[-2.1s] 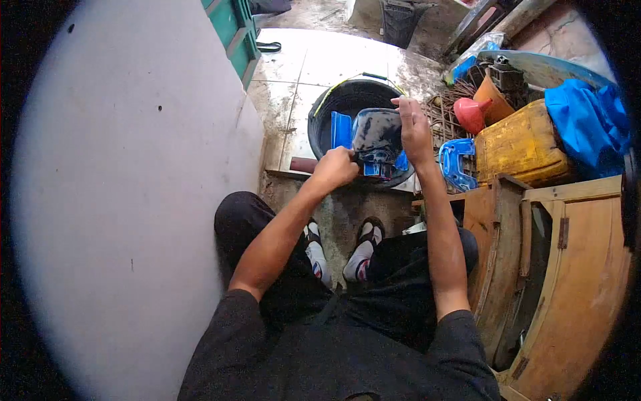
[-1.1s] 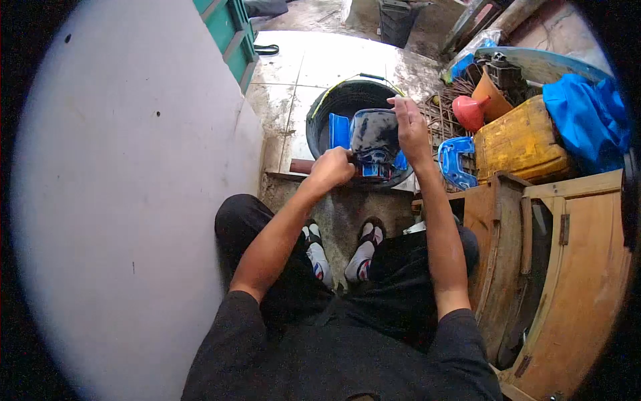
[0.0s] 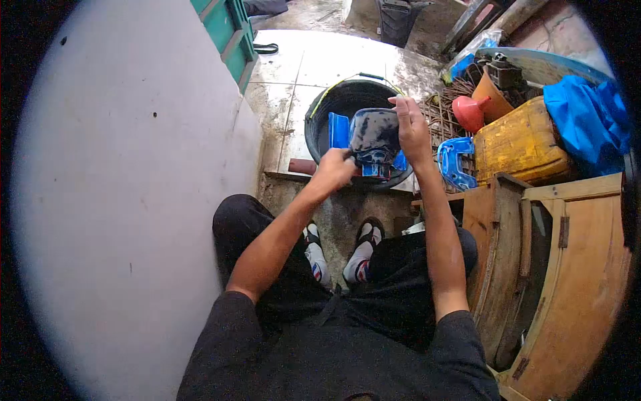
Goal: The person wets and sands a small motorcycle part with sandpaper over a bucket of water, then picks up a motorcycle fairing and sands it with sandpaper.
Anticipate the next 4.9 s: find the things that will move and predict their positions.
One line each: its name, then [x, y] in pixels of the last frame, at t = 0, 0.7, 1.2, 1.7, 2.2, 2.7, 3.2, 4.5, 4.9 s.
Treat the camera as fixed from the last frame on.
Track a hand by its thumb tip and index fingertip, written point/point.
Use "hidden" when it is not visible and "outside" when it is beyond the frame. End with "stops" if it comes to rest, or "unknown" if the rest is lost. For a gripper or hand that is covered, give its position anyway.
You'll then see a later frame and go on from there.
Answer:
small piece of sandpaper: [352, 154] [348, 130] [349, 131] hidden hidden hidden [353, 133] [356, 122] [349, 136]
left hand: [352, 159]/[356, 157] [345, 148]/[350, 123] [345, 148]/[348, 114] [345, 153]/[345, 120] [346, 159]/[345, 127] [347, 158]/[346, 123] [348, 157]/[346, 121] [351, 151]/[349, 115] [347, 159]/[345, 128]

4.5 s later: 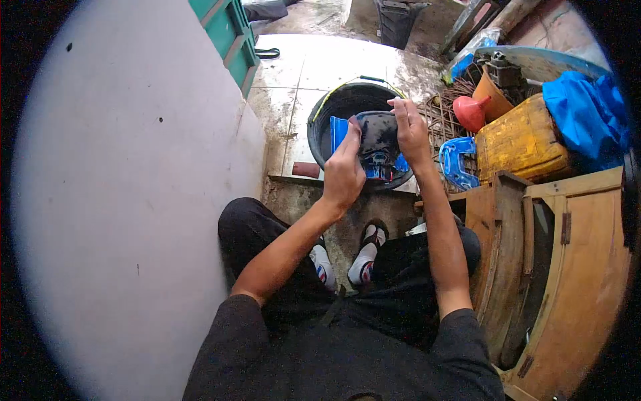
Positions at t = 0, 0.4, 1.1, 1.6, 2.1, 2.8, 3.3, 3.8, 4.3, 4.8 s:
small piece of sandpaper: [357, 124] [351, 138] [357, 125] [353, 131] [351, 137] [375, 129] [354, 131] [354, 124] [354, 124] [351, 133]
left hand: [353, 153]/[349, 118] [349, 161]/[346, 131] [354, 154]/[350, 122] [351, 154]/[349, 125] [348, 158]/[348, 125] [361, 157]/[370, 128] [351, 158]/[352, 123] [350, 151]/[352, 118] [352, 153]/[350, 117] [350, 159]/[346, 122]

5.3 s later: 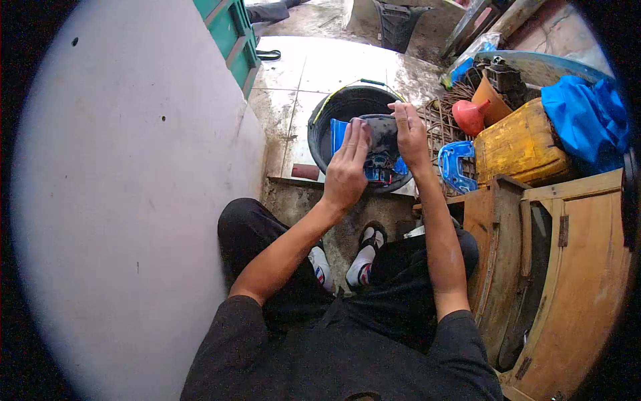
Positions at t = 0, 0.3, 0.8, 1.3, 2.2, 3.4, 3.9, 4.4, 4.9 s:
small piece of sandpaper: [366, 128] [377, 137] [375, 130] [372, 132] hidden hidden hidden [371, 141] [370, 139]
left hand: [356, 158]/[359, 123] [361, 161]/[369, 131] [361, 158]/[373, 129] [357, 158]/[369, 124] [359, 153]/[382, 126] [356, 162]/[371, 132] [353, 166]/[351, 127] [355, 162]/[363, 123] [351, 152]/[349, 118]
right hand: [398, 105]/[393, 108] [398, 106]/[393, 107] [400, 105]/[395, 108] [398, 107]/[391, 106] [399, 105]/[394, 108] [397, 103]/[393, 106] [391, 110]/[392, 112] [386, 109]/[387, 128] [385, 110]/[383, 125]

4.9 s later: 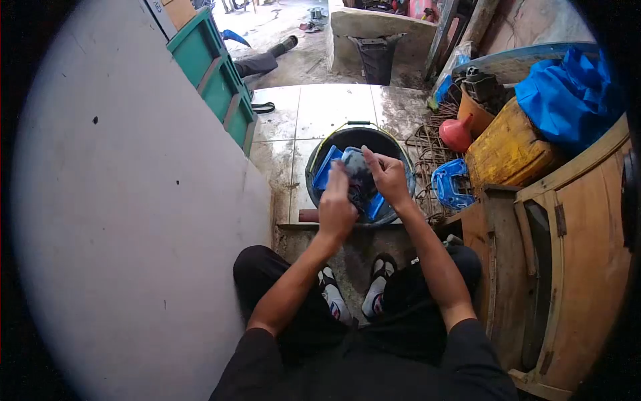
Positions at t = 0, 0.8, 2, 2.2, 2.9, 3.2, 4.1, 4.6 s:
left hand: [343, 194]/[337, 164] [343, 195]/[348, 163] [343, 203]/[343, 167] [346, 200]/[351, 165] [343, 199]/[338, 165] [339, 199]/[334, 166] [339, 191]/[335, 159] [344, 200]/[351, 163]
right hand: [365, 152]/[368, 165] [367, 153]/[370, 167] [368, 152]/[372, 169] [369, 151]/[376, 170] [367, 153]/[372, 168] [366, 153]/[371, 169] [367, 152]/[374, 170] [378, 147]/[377, 170]

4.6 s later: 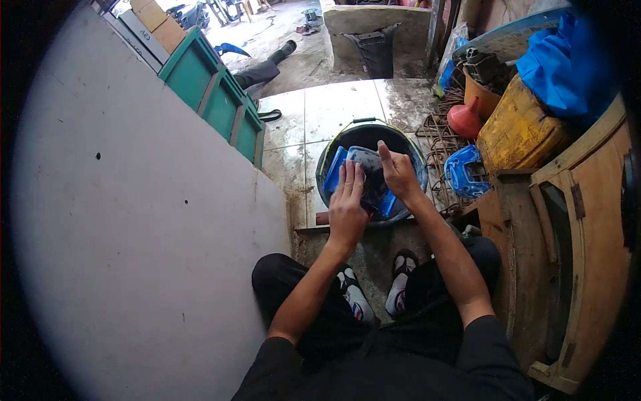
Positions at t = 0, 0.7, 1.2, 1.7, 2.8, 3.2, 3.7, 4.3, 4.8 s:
left hand: [353, 201]/[355, 164] [349, 197]/[349, 159] [357, 201]/[365, 165] [351, 198]/[347, 160] [347, 205]/[339, 172] [347, 203]/[342, 173] [350, 190]/[340, 165] [359, 183]/[342, 166] [351, 178]/[339, 173]

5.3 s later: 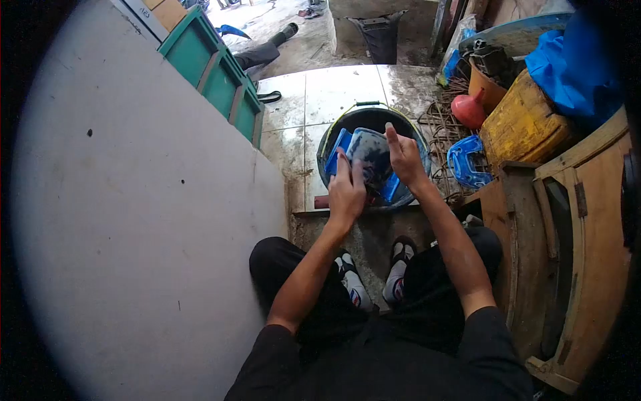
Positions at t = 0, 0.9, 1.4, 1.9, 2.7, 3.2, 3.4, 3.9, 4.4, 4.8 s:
small piece of sandpaper: hidden [362, 164] [355, 153] [356, 157] [363, 165] [366, 163] [361, 162] [347, 164] [351, 163] hidden
left hand: [358, 160]/[340, 147] [371, 162]/[345, 146] [371, 157]/[343, 137] [375, 160]/[343, 141] [362, 162]/[355, 136] [365, 163]/[355, 140] [364, 163]/[354, 137] [354, 158]/[343, 140] stops

